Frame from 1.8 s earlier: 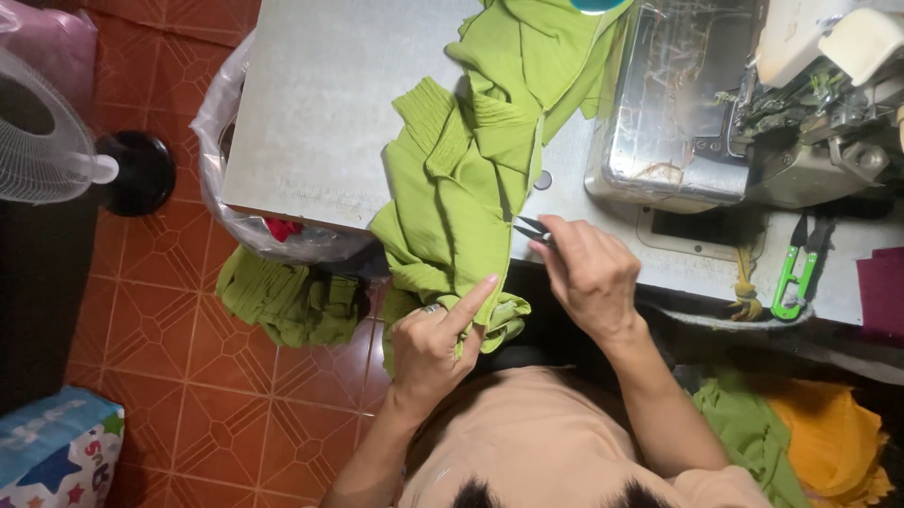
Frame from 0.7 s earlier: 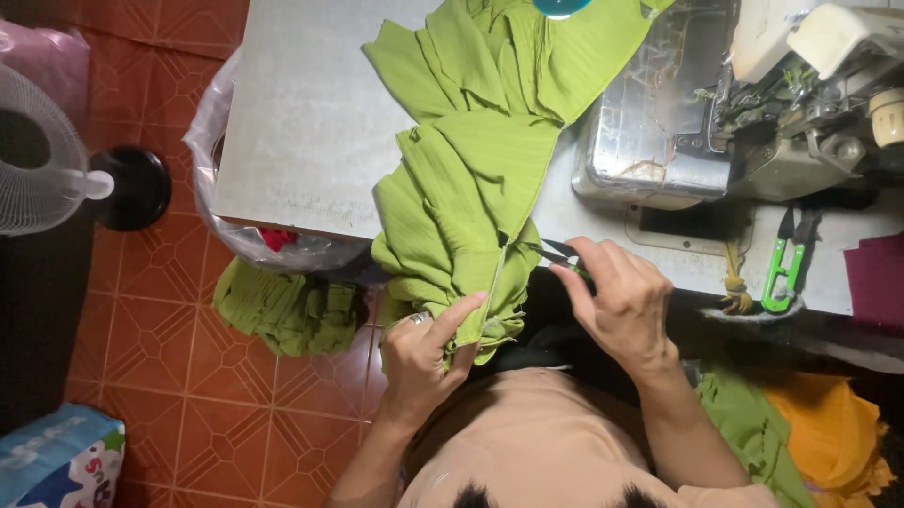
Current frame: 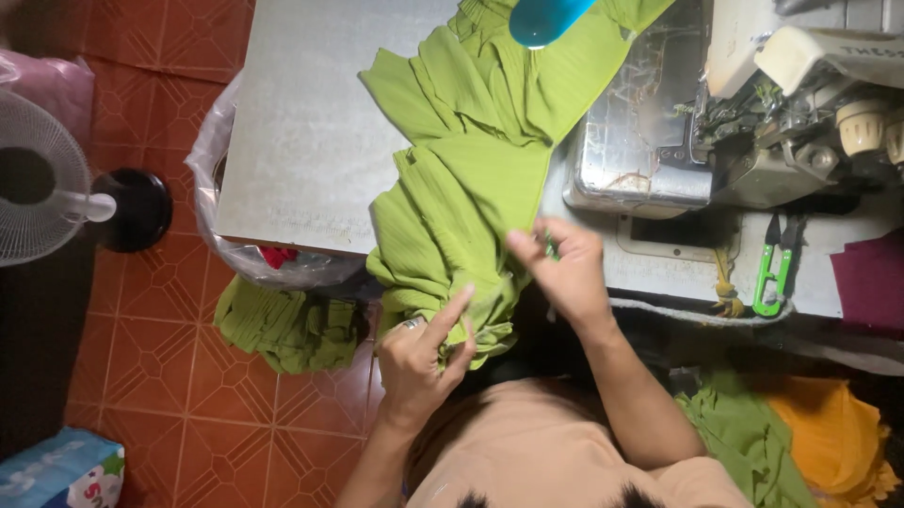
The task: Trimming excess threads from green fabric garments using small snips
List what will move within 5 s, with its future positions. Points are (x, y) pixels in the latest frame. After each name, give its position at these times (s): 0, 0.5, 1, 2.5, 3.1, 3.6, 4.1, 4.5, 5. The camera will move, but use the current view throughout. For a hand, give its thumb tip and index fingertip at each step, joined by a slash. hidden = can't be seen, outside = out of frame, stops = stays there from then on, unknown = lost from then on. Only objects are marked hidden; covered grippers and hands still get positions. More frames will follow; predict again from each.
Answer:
green-handled thread snips: (545, 246) (563, 257) (588, 252) (553, 230) (570, 261) (550, 252) (653, 251) outside outside
large bunch of green garments: (459, 219) (462, 222) (468, 222) (465, 223) (468, 242) (475, 231) (365, 305) (841, 461) outside
left hand: (471, 322)/(471, 297) (481, 342)/(482, 307) (482, 325)/(474, 321) (475, 342)/(474, 324) (482, 353)/(485, 309) (479, 346)/(480, 308) (267, 331)/(265, 338) outside (846, 500)/(835, 506)
right hand: (509, 241)/(535, 267) (549, 266)/(562, 238) (545, 249)/(587, 223) (518, 228)/(538, 242) (554, 269)/(570, 242) (537, 259)/(550, 234) (626, 253)/(647, 221) (862, 294)/outside outside

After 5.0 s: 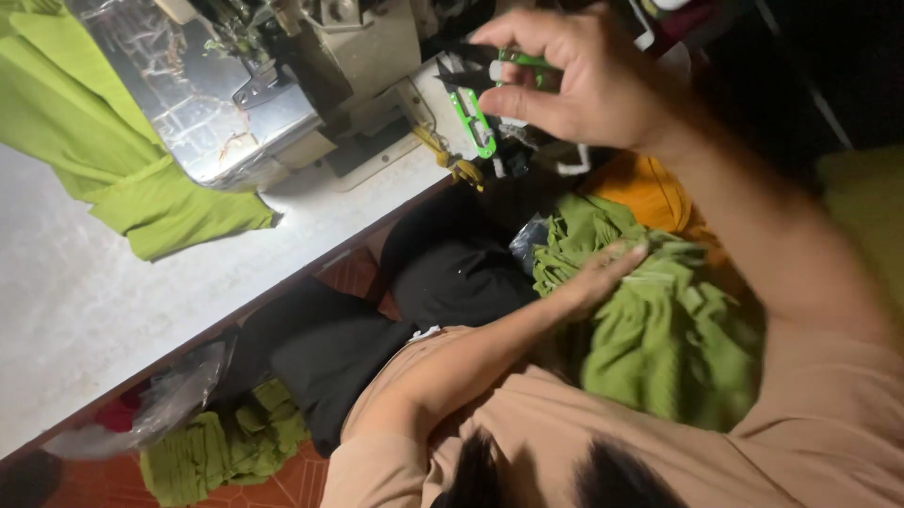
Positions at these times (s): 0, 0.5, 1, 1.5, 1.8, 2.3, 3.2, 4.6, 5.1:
green-handled thread snips: (501, 71) (480, 105) (391, 237) (272, 259) (291, 247) (297, 252) (257, 271) (267, 208) (255, 204)
large bunch of green garments: (657, 317) (601, 240) stops
small bunch of green garments: (113, 155) (113, 155) (48, 162) outside (2, 254) (24, 247) (49, 245) (8, 261) (28, 262)
left hand: (641, 246)/(652, 252) (517, 293)/(531, 274) (170, 265)/(156, 267) (128, 371)/(126, 365) (152, 360)/(148, 363) (181, 367)/(174, 335) (175, 324)/(165, 334) (84, 327)/(92, 329) (71, 357)/(79, 354)
right hand: (481, 100)/(477, 46) (434, 131)/(424, 77) (320, 279)/(300, 242) (181, 297)/(145, 274) (186, 289)/(157, 266) (208, 288)/(177, 267) (177, 300)/(148, 284) (170, 244)/(162, 211) (154, 242)/(142, 203)

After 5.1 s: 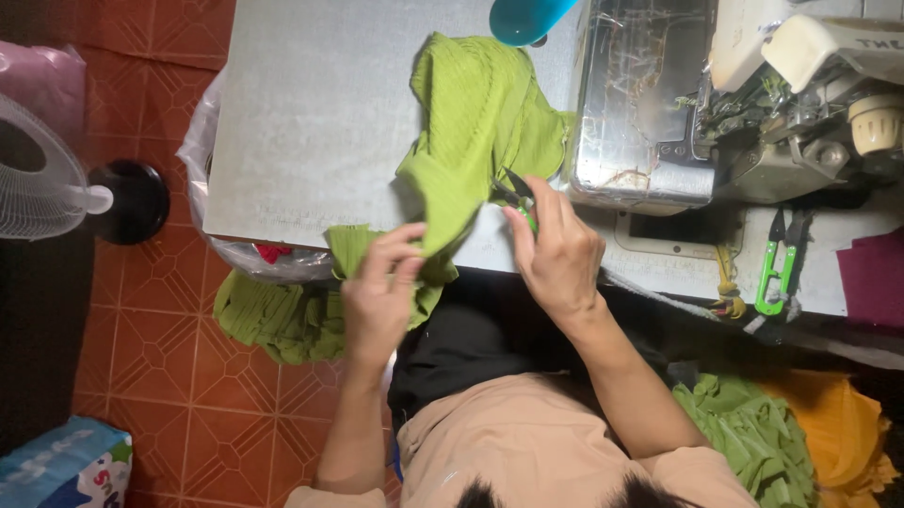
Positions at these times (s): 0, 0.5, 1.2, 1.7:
green-handled thread snips: (521, 202) (527, 251) (806, 235) (788, 255)
small bunch of green garments: (455, 176) (456, 208) (766, 397) outside
left hand: (413, 254)/(415, 254) (463, 283)/(446, 230) outside/(781, 483) (814, 477)/(819, 484)
right hand: (505, 209)/(525, 178) (506, 248)/(513, 246) (893, 322)/outside outside

